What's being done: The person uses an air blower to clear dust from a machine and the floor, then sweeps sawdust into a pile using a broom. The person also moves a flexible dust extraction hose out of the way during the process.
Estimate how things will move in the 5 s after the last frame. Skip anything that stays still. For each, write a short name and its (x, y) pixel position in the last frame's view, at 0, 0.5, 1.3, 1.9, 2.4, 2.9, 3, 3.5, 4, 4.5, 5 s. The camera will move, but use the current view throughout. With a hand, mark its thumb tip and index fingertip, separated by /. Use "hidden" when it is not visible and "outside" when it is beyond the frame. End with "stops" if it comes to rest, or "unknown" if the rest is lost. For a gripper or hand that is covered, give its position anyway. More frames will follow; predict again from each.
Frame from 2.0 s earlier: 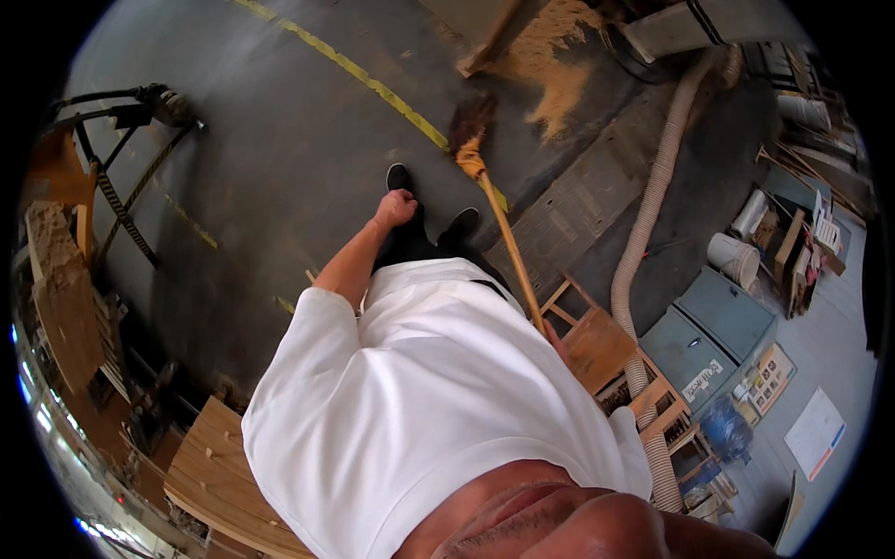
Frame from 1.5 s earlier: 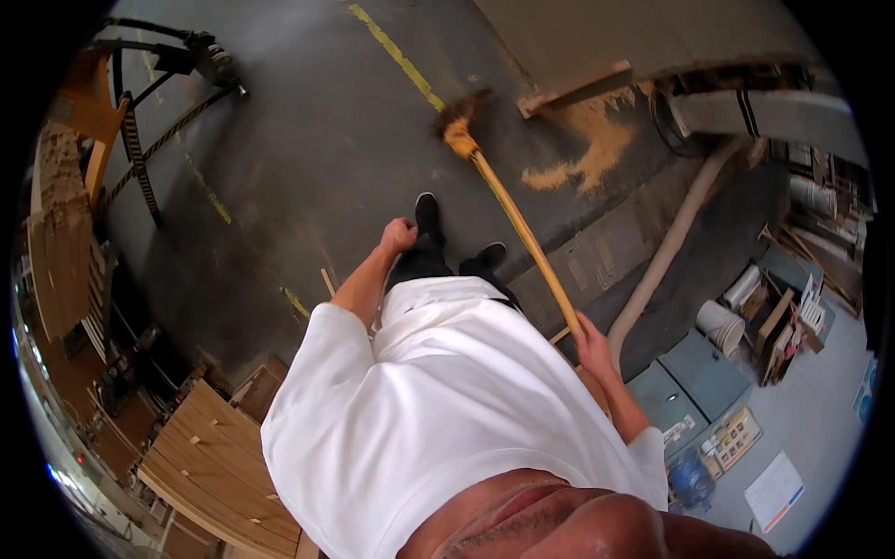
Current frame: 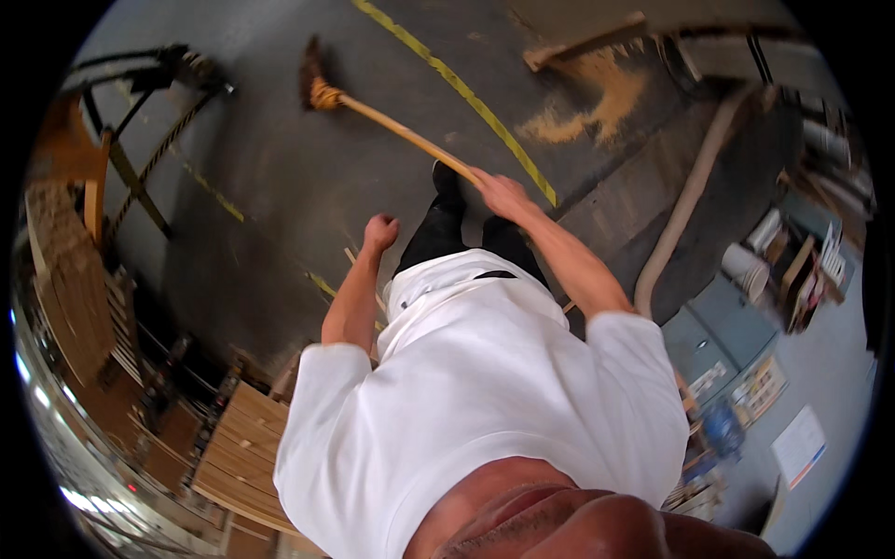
wooden-handled broom: (401, 130) (564, 179) (653, 236) (738, 176) (708, 182) (716, 180) (713, 177) (693, 163) (647, 171) (657, 174) (667, 171)
white partition board with wooden feet: (615, 11) (615, 11) (615, 11) (615, 11) hidden hidden hidden outside outside outside outside
left hand: (398, 220)/(396, 219) (429, 195)/(423, 194) (566, 155)/(557, 146) (734, 26)/outside unknown
right hand: (486, 186)/(480, 171) (627, 268)/(625, 249) (697, 282)/(695, 269) (755, 239)/(756, 229) (741, 254)/(742, 245) (750, 241)/(750, 233) (748, 242)/(748, 233) (721, 220)/(721, 210) (650, 234)/(652, 228) (662, 240)/(663, 233) (685, 236)/(686, 227)

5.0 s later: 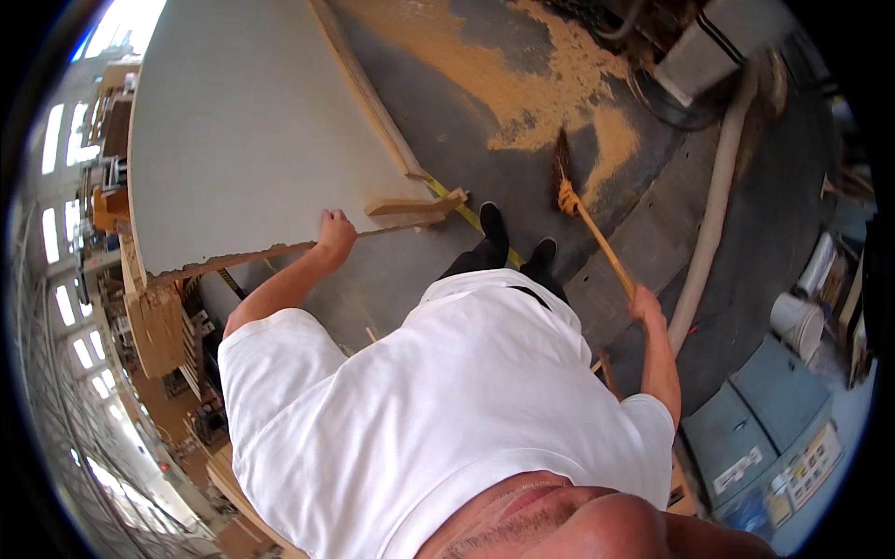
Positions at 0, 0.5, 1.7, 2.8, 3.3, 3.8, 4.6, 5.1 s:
wooden-handled broom: (594, 231) (599, 201) outside outside outside outside outside outside
white partition board with wooden feet: (245, 133) (251, 158) outside hidden outside (209, 15) (217, 7) (217, 7)
left hand: (337, 242)/(339, 230) (348, 246)/(347, 231) outside unknown
right hand: (628, 303)/(634, 291) (663, 278)/(664, 260) outside outside outside outside outside outside

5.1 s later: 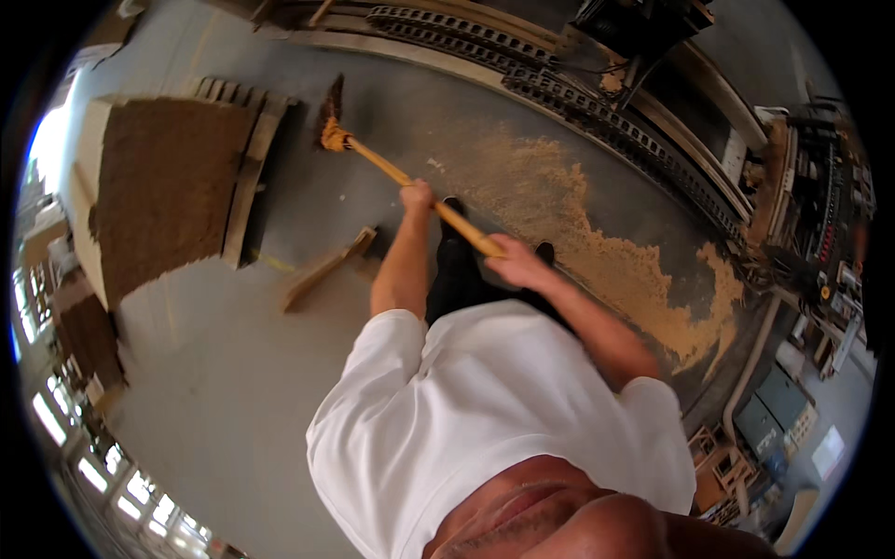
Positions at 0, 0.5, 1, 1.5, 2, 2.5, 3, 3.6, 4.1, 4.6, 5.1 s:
wooden-handled broom: (400, 177) (523, 194) (593, 286) (413, 173) (585, 289) (465, 228) (616, 350) (528, 290) (657, 399) (656, 342) (708, 405)
left hand: (426, 179)/(427, 188) (528, 266)/(526, 252) (577, 348)/(572, 322) (420, 209)/(425, 203) (554, 326)/(561, 326) (468, 274)/(471, 263) (585, 370)/(589, 369) (523, 321)/(523, 309) (629, 410)/(632, 407) (628, 359)/(630, 350) (679, 411)/(682, 409)
right hand: (492, 258)/(491, 241) (527, 309)/(537, 300) (558, 421)/(571, 409) (459, 256)/(461, 244) (542, 385)/(555, 376) (514, 334)/(515, 330) (575, 428)/(581, 422) (591, 375)/(577, 376) (654, 461)/(646, 463) (679, 419)/(664, 421) (707, 457)/(703, 456)

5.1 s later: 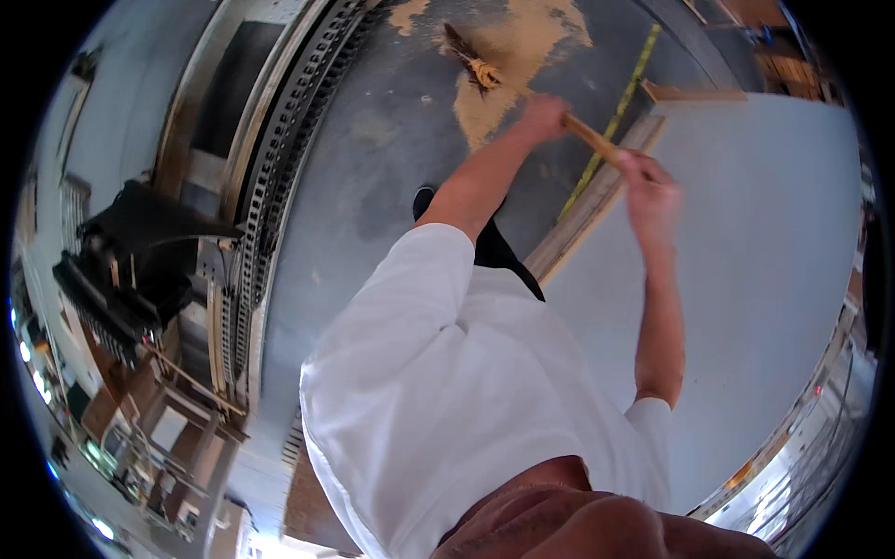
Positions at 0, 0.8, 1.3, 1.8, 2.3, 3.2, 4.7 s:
wooden-handled broom: (538, 102) (402, 135) (522, 54) (452, 109) (569, 9) (614, 35) (657, 22)
left hand: (567, 129)/(566, 121) (447, 144)/(440, 135) (555, 95)/(556, 85) (490, 139)/(486, 133) (590, 50)/(588, 44) (636, 64)/(633, 59) (674, 47)/(670, 43)
right hand: (626, 158)/(627, 157) (511, 121)/(515, 127) (616, 125)/(611, 134) (579, 126)/(577, 132) (672, 58)/(673, 61) (715, 59)/(712, 57) (741, 34)/(739, 35)

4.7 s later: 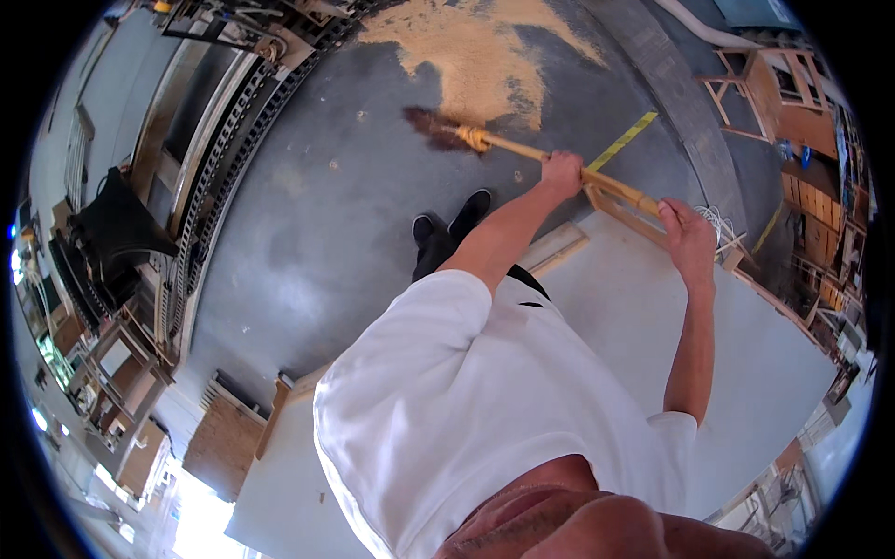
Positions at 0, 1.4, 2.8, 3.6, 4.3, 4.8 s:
wooden-handled broom: (534, 154) (526, 165) (570, 174) (684, 84) (691, 21) (657, 12)
left hand: (577, 180)/(575, 172) (491, 202)/(498, 201) (538, 216)/(547, 217) (666, 126)/(670, 124) (690, 71)/(691, 66) (660, 52)/(659, 45)
right hand: (664, 207)/(666, 203) (506, 268)/(513, 266) (552, 274)/(561, 266) (712, 142)/(716, 138) (763, 90)/(764, 88) (731, 68)/(731, 65)

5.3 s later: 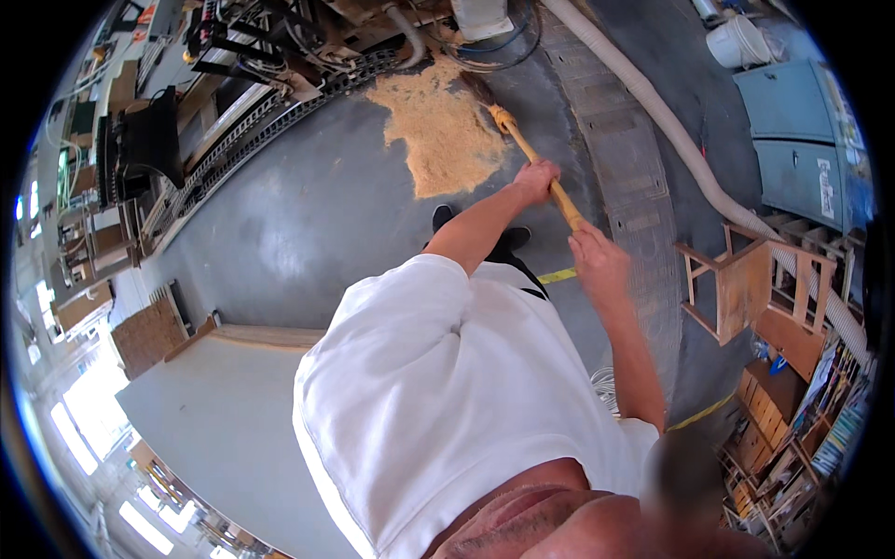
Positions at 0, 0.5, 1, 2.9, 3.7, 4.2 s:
wooden-handled broom: (529, 151) (445, 147) (376, 160) (427, 203) (467, 182) (501, 185)
left hand: (553, 191)/(556, 184) (506, 182)/(505, 174) (420, 176)/(421, 169) (454, 244)/(455, 240) (497, 236)/(501, 231) (434, 118)/(436, 111)
right hand: (580, 244)/(582, 238) (555, 251)/(561, 238) (474, 180)/(488, 170) (502, 303)/(512, 309) (512, 256)/(519, 257) (497, 284)/(504, 294)

